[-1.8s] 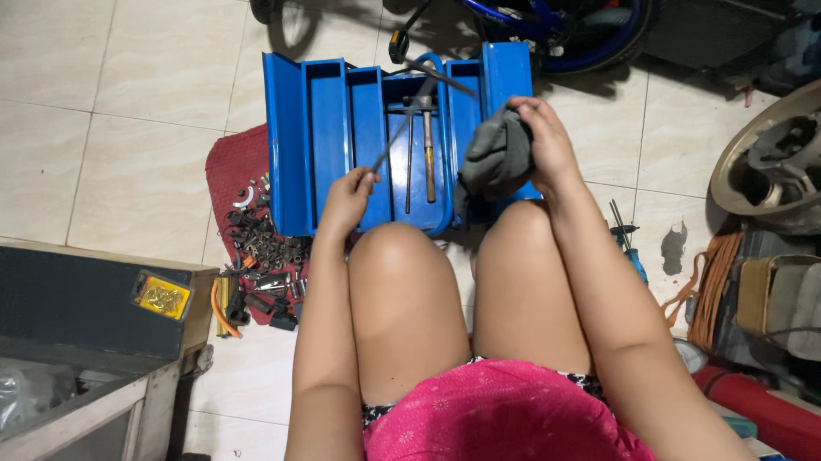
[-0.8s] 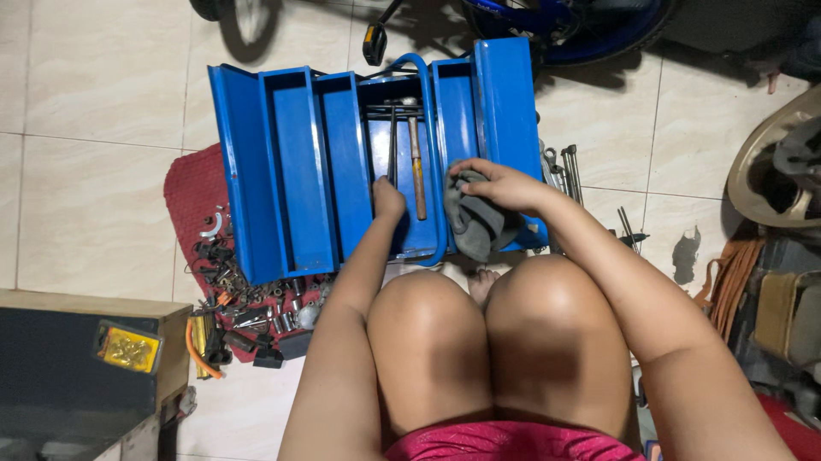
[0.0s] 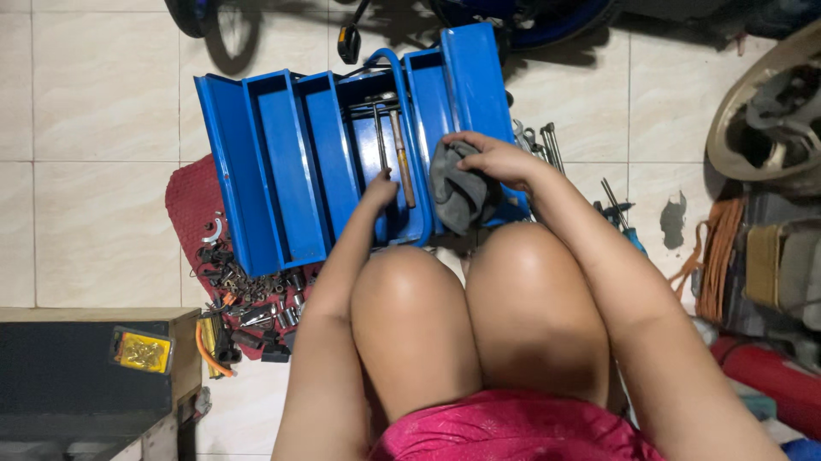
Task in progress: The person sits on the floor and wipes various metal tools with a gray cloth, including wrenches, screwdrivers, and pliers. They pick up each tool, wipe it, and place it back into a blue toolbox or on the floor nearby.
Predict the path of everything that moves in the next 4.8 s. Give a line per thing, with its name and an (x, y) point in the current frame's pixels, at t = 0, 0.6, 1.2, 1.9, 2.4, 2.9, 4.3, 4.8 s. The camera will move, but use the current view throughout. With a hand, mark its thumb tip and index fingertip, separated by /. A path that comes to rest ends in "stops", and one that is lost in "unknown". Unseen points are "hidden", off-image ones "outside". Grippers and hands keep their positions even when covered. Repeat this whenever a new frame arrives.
gray cloth: (459, 188) (518, 201) (511, 185) (511, 190) (492, 179) (416, 198) (432, 203) (439, 195)
silver socket extension bar: (557, 149) (557, 149) (557, 149) (570, 153) (502, 110) (358, 162) (414, 174) (378, 180)
left hand: (401, 178)/(393, 163) (535, 169)/(527, 165) (517, 144)/(506, 137) (509, 156)/(515, 143) (508, 119)/(517, 125) (361, 157)/(382, 172) (399, 189)/(414, 162) (384, 192)/(387, 182)
right hand: (459, 166)/(441, 142) (549, 172)/(547, 163) (561, 185)/(566, 173) (564, 168)/(563, 169) (514, 157)/(506, 157) (442, 199)/(429, 169) (418, 223)/(422, 178) (460, 188)/(444, 163)

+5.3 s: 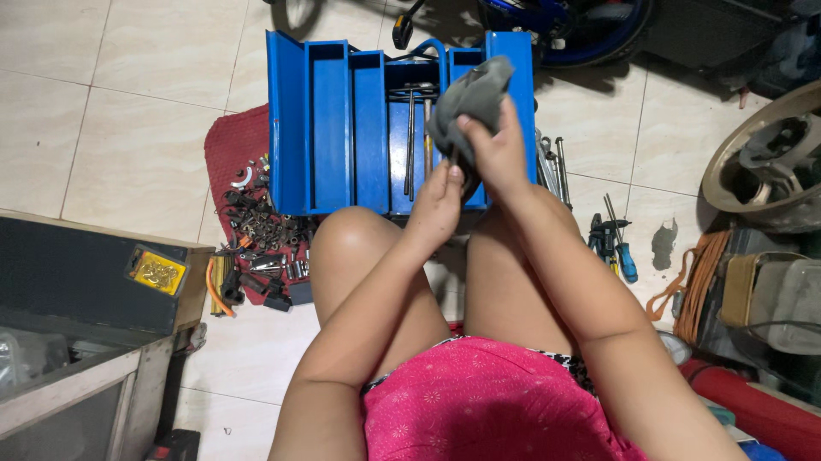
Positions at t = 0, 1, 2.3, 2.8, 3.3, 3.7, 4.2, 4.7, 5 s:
gray cloth: (468, 109) (520, 99) (532, 109) (485, 130) (483, 123) (453, 157) (445, 192) (449, 194) (442, 187)
silver socket extension bar: (459, 147) (463, 151) (486, 145) (492, 114) (489, 106) (440, 121) (403, 139) (412, 137) (419, 143)
left hand: (458, 167)/(464, 172) (451, 175)/(451, 177) (456, 179)/(458, 196) (453, 173)/(457, 198) (457, 171)/(459, 190) (420, 142)/(431, 137) (386, 122)/(393, 122) (401, 129)/(419, 123) (417, 135)/(416, 136)
right hand: (465, 120)/(477, 90) (516, 123)/(517, 97) (542, 96)/(535, 81) (488, 126)/(480, 114) (482, 118)/(481, 105) (444, 160)/(456, 130) (441, 205)/(440, 175) (444, 193)/(433, 173) (444, 181)/(430, 160)

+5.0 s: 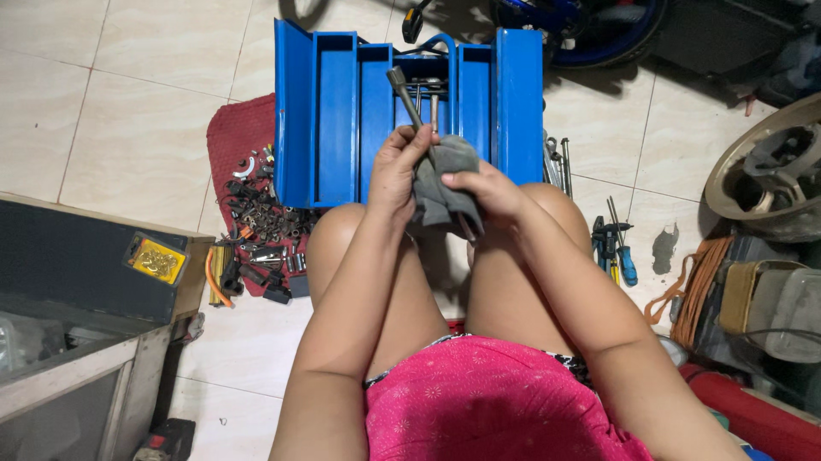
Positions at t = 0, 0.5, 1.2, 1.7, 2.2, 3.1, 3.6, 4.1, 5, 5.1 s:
gray cloth: (446, 183) (453, 206) (447, 179) (445, 211) (449, 202) (546, 113) (485, 169) (467, 180) (462, 195) (464, 196)
silver socket extension bar: (425, 138) (417, 143) (427, 145) (392, 130) (433, 148) (492, 150) (417, 129) (407, 128) (396, 134) (397, 134)
left hand: (423, 130)/(422, 131) (409, 125)/(401, 130) (425, 134)/(419, 136) (372, 103)/(374, 107) (428, 136)/(442, 136) (460, 180)/(465, 174) (419, 153)/(422, 158) (417, 152)/(409, 157) (396, 152)/(391, 148) (397, 150)/(392, 151)
right hand: (449, 177)/(434, 156) (457, 207)/(445, 192) (442, 176)/(433, 159) (450, 217)/(439, 197) (441, 208)/(436, 198) (542, 103)/(561, 86) (496, 139)/(501, 116) (469, 166)/(468, 145) (455, 167)/(452, 159) (458, 165)/(454, 157)

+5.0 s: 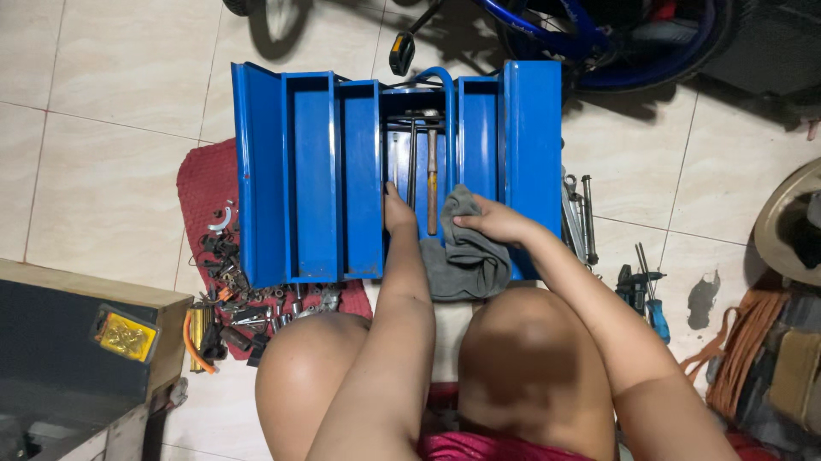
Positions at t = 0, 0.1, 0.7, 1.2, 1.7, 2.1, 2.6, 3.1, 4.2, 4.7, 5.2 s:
gray cloth: (464, 252) (466, 255) (572, 249) (546, 234) (550, 228) (548, 225) (517, 236) (435, 293) (455, 291) (481, 274) (500, 262)
long dark axle bolt: (590, 219) (590, 219) (590, 219) (590, 219) (603, 214) (620, 196) (486, 201) (379, 230) (420, 243) (450, 249) (431, 251)
left hand: (388, 191)/(382, 184) (388, 187)/(382, 187) (546, 161)/(542, 154) (569, 191)/(560, 188) (543, 178)/(546, 183) (536, 175)/(546, 184) (492, 208)/(479, 189) (387, 244)/(406, 231) (421, 254)/(446, 241) (443, 269)/(464, 228) (433, 272)/(441, 227)
right hand: (455, 221)/(452, 207) (458, 220)/(454, 205) (624, 218)/(585, 214) (622, 231)/(613, 230) (604, 239)/(607, 234) (599, 223)/(596, 226) (518, 284)/(517, 262) (445, 330)/(447, 283) (436, 306)/(442, 267) (463, 285)/(465, 251) (495, 267)/(509, 241)

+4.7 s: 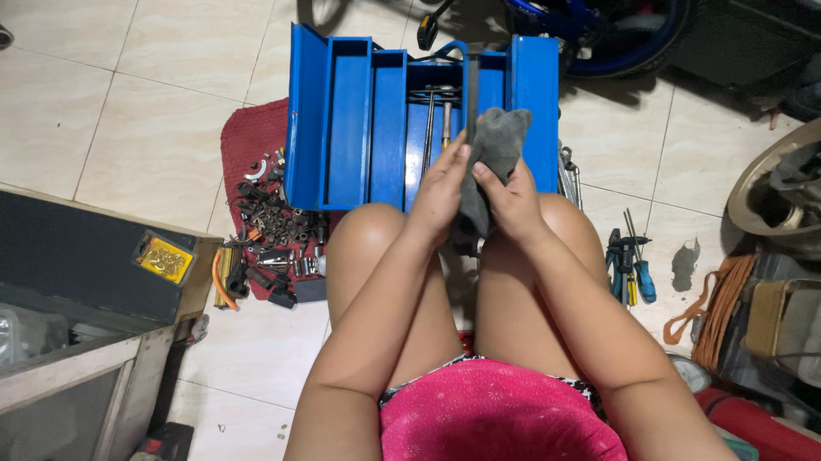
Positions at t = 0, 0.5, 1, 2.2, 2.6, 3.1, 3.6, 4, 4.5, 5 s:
gray cloth: (493, 160) (508, 144) (511, 141) (539, 135) (531, 148) (540, 140) (546, 140) (519, 154) (545, 145) (506, 154)
long dark axle bolt: (471, 134) (456, 139) (494, 159) (516, 167) (512, 157) (515, 161) (517, 162) (535, 119) (533, 149) (527, 115)
left hand: (465, 147)/(481, 124) (457, 153)/(464, 126) (475, 190)/(478, 177) (483, 199)/(485, 214) (481, 188)/(486, 200) (487, 190)/(489, 193) (487, 197)/(490, 207) (476, 189)/(479, 207) (481, 196)/(475, 215) (463, 175)/(471, 167)
right hand: (479, 166)/(480, 144) (504, 147)/(515, 127) (491, 146)/(492, 136) (558, 121)/(523, 124) (556, 132)/(516, 111) (557, 126)/(523, 122) (544, 128)/(533, 120) (506, 143)/(501, 135) (571, 105)/(556, 102) (490, 150)/(484, 141)

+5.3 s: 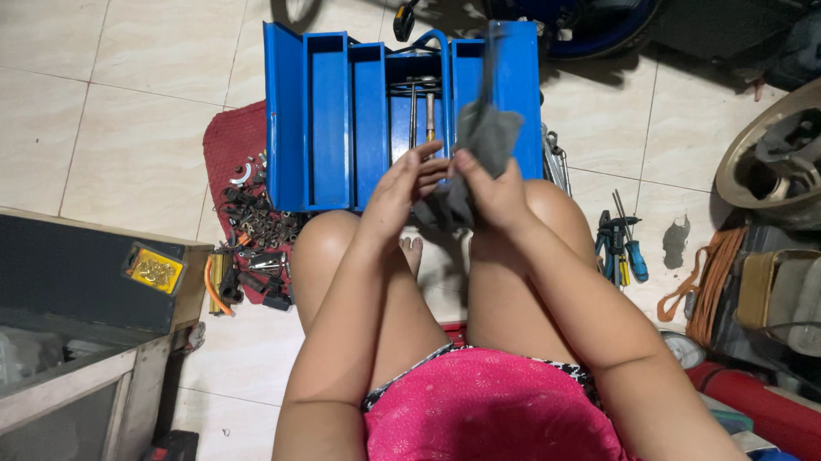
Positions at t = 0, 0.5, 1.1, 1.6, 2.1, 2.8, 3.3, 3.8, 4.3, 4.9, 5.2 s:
gray cloth: (477, 156) (445, 189) (462, 183) (460, 185) (483, 177) (477, 182) (503, 158) (527, 134) (508, 147) (485, 157) (493, 154)
long dark axle bolt: (482, 115) (420, 155) (381, 155) (393, 126) (398, 126) (426, 126) (477, 150) (460, 169) (470, 174) (470, 157) (476, 157)
left hand: (409, 154)/(434, 148) (420, 148)/(435, 145) (362, 143)/(377, 140) (409, 149)/(427, 144) (418, 151)/(433, 152) (432, 159)/(453, 157) (458, 193)/(457, 183) (427, 205)/(425, 193) (435, 209)/(439, 212) (446, 193)/(445, 192) (453, 193)/(450, 191)
right hand: (459, 156)/(454, 151) (433, 177)/(430, 178) (465, 174)/(449, 160) (450, 191)/(447, 175) (489, 163)/(475, 157) (470, 176)/(457, 159) (484, 149)/(475, 133) (565, 124)/(534, 92) (521, 125)/(508, 120) (497, 139)/(470, 127) (501, 138)/(480, 131)

